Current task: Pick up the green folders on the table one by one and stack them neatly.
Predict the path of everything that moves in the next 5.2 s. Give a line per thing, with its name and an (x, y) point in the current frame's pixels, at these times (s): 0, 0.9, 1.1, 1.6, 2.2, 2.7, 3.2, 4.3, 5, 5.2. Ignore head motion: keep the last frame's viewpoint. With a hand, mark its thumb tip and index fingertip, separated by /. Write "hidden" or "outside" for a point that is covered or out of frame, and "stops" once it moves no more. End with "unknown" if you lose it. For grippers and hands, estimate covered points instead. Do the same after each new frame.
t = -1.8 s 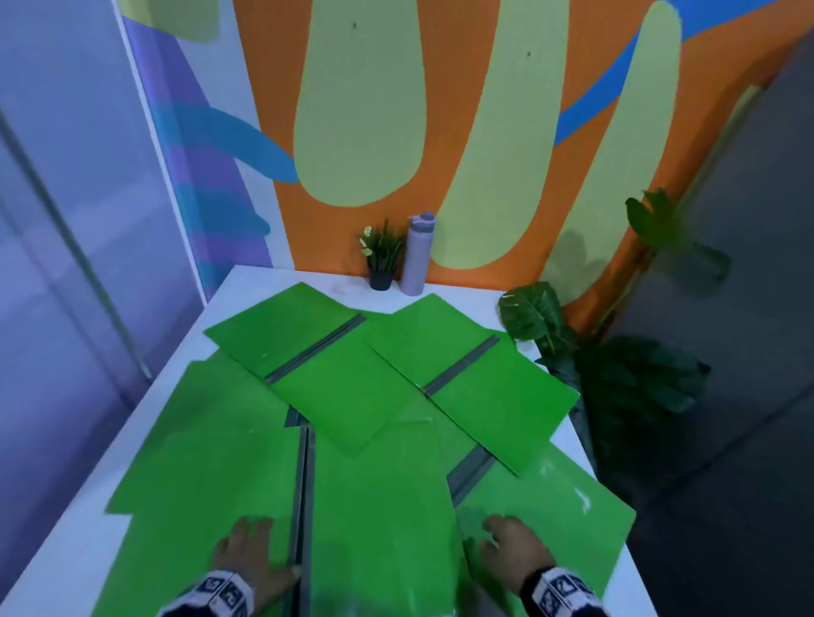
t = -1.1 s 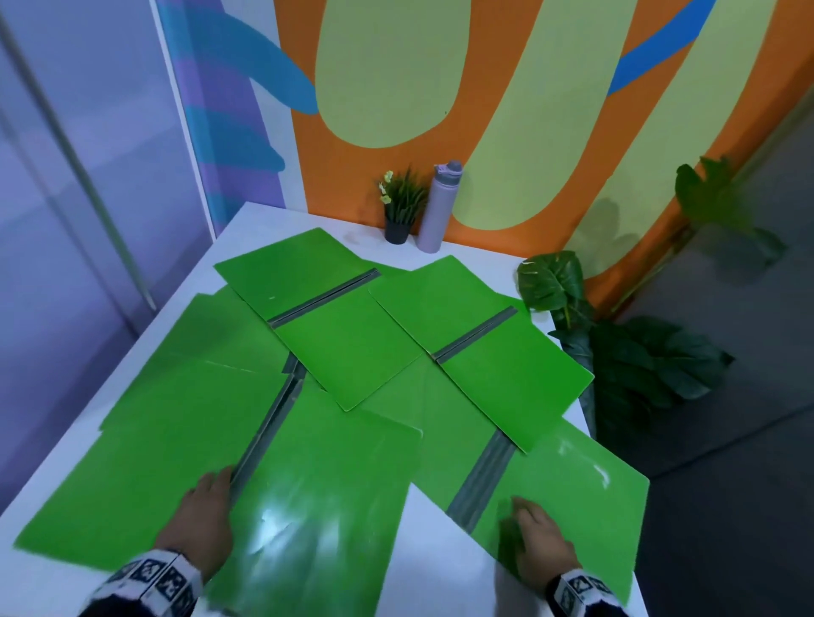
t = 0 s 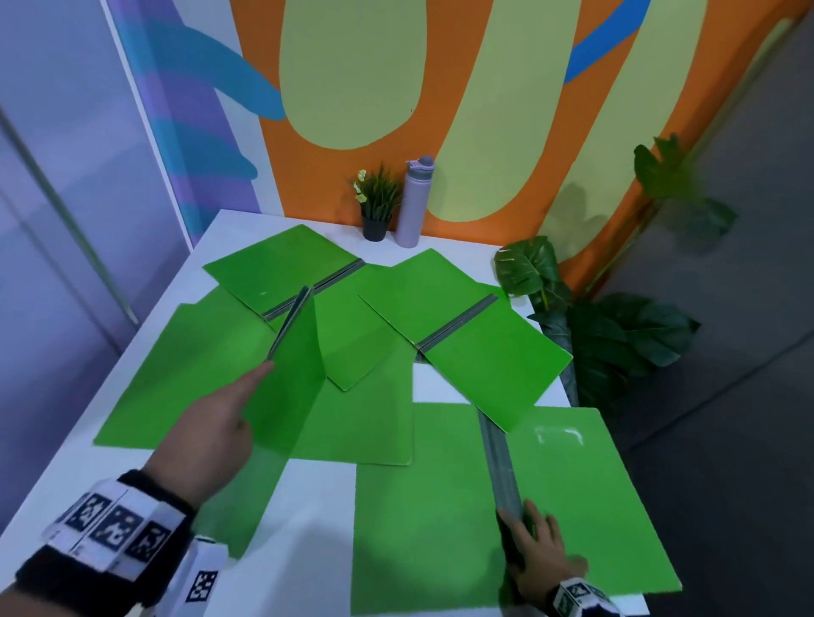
green folder with grey spine: (271, 413) (327, 424) (314, 406) (304, 402) (359, 296) hidden hidden hidden hidden hidden
green folder with grey spine and white scuff: (506, 502) (529, 539) (494, 487) (342, 441) (342, 387) (316, 363) (264, 367) (336, 427) (381, 468) (394, 443)
green folder with grey spine: (314, 290) (314, 290) (314, 290) (314, 290) (314, 290) (314, 290) (314, 290) (314, 290) (261, 384) (254, 380)
green folder with grey spine: (455, 323) (455, 323) (455, 323) (455, 323) (455, 323) (455, 323) (440, 305) (411, 404) stops
left hand: (240, 419)/(271, 351) (272, 447)/(267, 389) (257, 427)/(259, 374) (326, 425)/(308, 434) (256, 397)/(238, 361) (252, 392)/(236, 387) (218, 391)/(201, 391) (277, 435)/(265, 411) (250, 431)/(240, 429) (235, 436)/(236, 428)
right hand: (504, 569)/(493, 506) (543, 555)/(557, 567) (559, 468)/(573, 474) (333, 511)/(341, 501) (415, 401)/(443, 380) (378, 384)/(390, 351) (390, 364)/(401, 334) (391, 451)/(422, 434) (441, 470)/(465, 448) (449, 453)/(475, 434)

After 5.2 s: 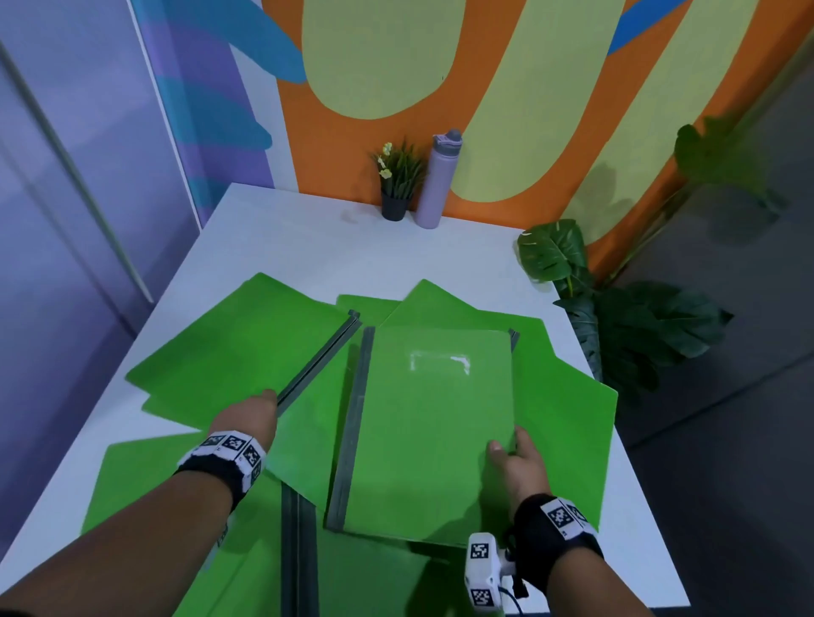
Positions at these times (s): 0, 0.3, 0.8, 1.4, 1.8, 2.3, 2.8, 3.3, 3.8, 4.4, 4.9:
green folder with grey spine and white scuff: (430, 433) (445, 391) (408, 356) (427, 445) (437, 431) (451, 418) (450, 388) (350, 295) hidden hidden hidden
green folder with grey spine: (305, 369) (294, 337) (302, 328) (401, 560) (400, 545) (412, 533) (410, 497) hidden hidden hidden hidden
green folder with grey spine: (299, 541) (299, 541) (299, 541) (295, 531) (295, 526) (270, 431) (226, 298) (337, 435) (278, 412) (320, 448) (330, 463)
green folder with grey spine: (541, 388) (541, 388) (541, 388) (541, 388) (541, 388) (541, 388) (541, 388) (541, 388) (541, 388) (496, 361) (494, 373)
left hand: (264, 424)/(265, 415) (206, 308)/(202, 312) (236, 375)/(244, 382) (299, 489)/(282, 479) (306, 492)/(269, 490) (244, 368)/(240, 382) (129, 277)/(130, 278) (273, 384)/(249, 377) (202, 399)/(179, 399) (250, 425)/(224, 422) (255, 468)/(240, 443)
right hand: (491, 445)/(514, 425) (504, 415)/(529, 410) (468, 394)/(475, 391) (492, 460)/(513, 439) (501, 443)/(522, 425) (515, 441)/(536, 423) (511, 409)/(533, 390) (426, 399)/(430, 364) (447, 447)/(439, 425) (452, 447)/(455, 428) (501, 443)/(505, 430)

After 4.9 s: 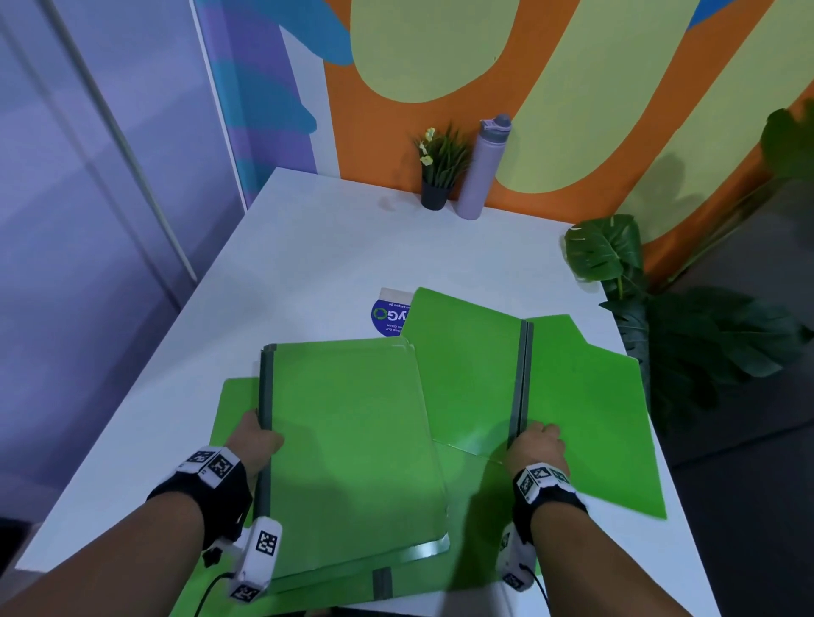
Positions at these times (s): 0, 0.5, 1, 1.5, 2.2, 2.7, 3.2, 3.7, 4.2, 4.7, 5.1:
green folder with grey spine: (350, 452) (344, 446) (345, 468) hidden hidden hidden hidden hidden hidden hidden hidden
green folder with grey spine: (523, 385) (509, 355) (342, 391) (357, 410) (468, 382) (454, 402) (463, 401) (447, 356) (373, 376) (338, 417) (334, 423)
green folder with grey spine: (382, 572) (382, 572) (382, 572) (382, 572) (316, 454) (308, 447) (265, 453) (303, 296) (290, 351) hidden hidden
green folder with grey spine: (560, 331) (560, 331) (560, 331) (560, 331) (560, 331) (560, 331) (560, 331) (560, 331) (560, 331) (504, 400) (483, 354)
left hand: (279, 447)/(267, 422) (275, 435)/(268, 424) (260, 361)/(291, 394) (316, 412)/(304, 385) (250, 456)/(248, 395) (290, 458)/(283, 416) (267, 451)/(272, 412) (256, 332)/(280, 262) (322, 372)/(306, 350) (281, 436)/(257, 429) (278, 467)/(261, 436)
right hand: (529, 449)/(534, 436) (570, 383)/(566, 384) (387, 421)/(375, 407) (456, 418)/(479, 380) (541, 403)/(565, 394) (526, 414)/(550, 407) (533, 411)/(557, 402) (517, 394)/(542, 386) (468, 385)/(485, 358) (492, 459)/(526, 438) (539, 393)/(538, 387)

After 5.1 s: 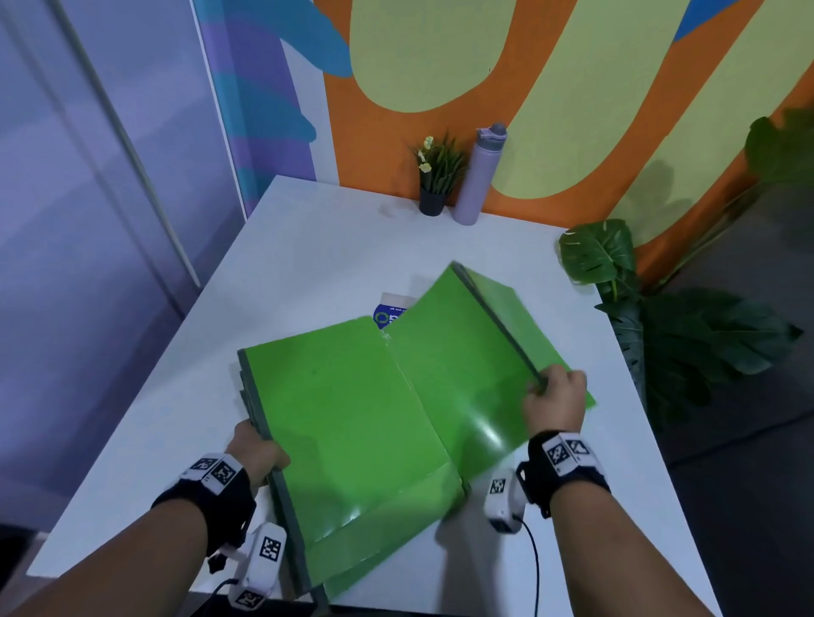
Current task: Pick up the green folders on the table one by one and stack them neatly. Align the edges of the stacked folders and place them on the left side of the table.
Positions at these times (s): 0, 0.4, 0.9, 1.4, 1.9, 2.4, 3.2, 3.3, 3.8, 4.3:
green folder with grey spine: (346, 422) (343, 448) hidden hidden hidden hidden hidden hidden hidden hidden
green folder with grey spine: (483, 356) (384, 349) (364, 418) (362, 384) hidden hidden (343, 416) (334, 416) hidden (344, 355)
left hand: (285, 470)/(267, 440) (261, 389)/(260, 419) (316, 410)/(290, 386) (297, 381)/(316, 318) (330, 407)/(316, 334) (327, 343)/(299, 294) (317, 348)/(290, 325) (316, 350)/(289, 328) (334, 369)/(305, 322) (334, 390)/(312, 358)
right hand: (539, 392)/(538, 386) (412, 407)/(407, 397) (417, 433)/(411, 399) (481, 371)/(483, 345) (450, 406)/(460, 357) (477, 356)/(473, 311) (361, 347)/(350, 318) (364, 349)/(350, 323) (504, 326)/(500, 303) (470, 369)/(473, 384)

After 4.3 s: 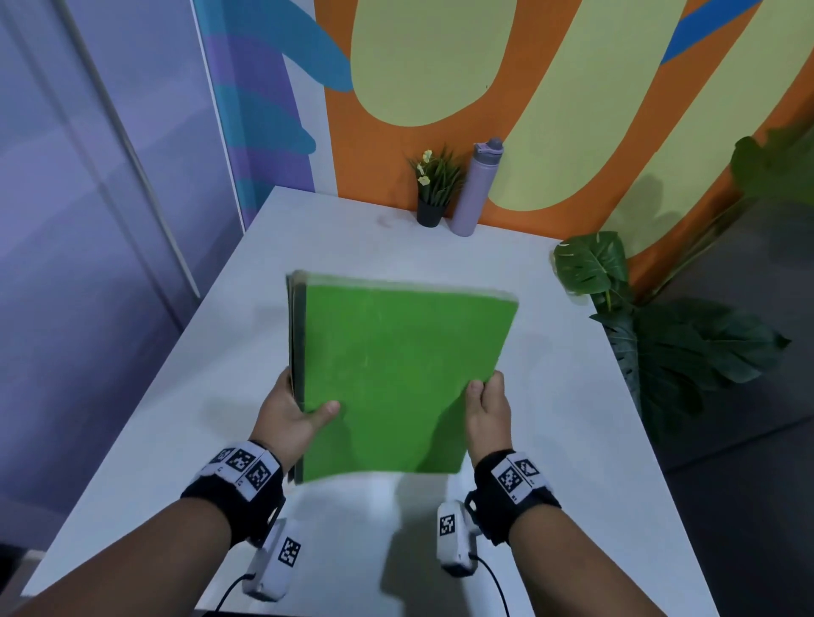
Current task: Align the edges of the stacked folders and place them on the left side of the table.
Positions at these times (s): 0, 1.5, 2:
green folder with grey spine: (394, 379) (291, 324) (310, 276)
left hand: (339, 402)/(316, 370) (289, 373)/(273, 379) (315, 326)/(302, 330)
right hand: (474, 380)/(477, 395) (430, 443)/(416, 427) (427, 444)/(418, 428)

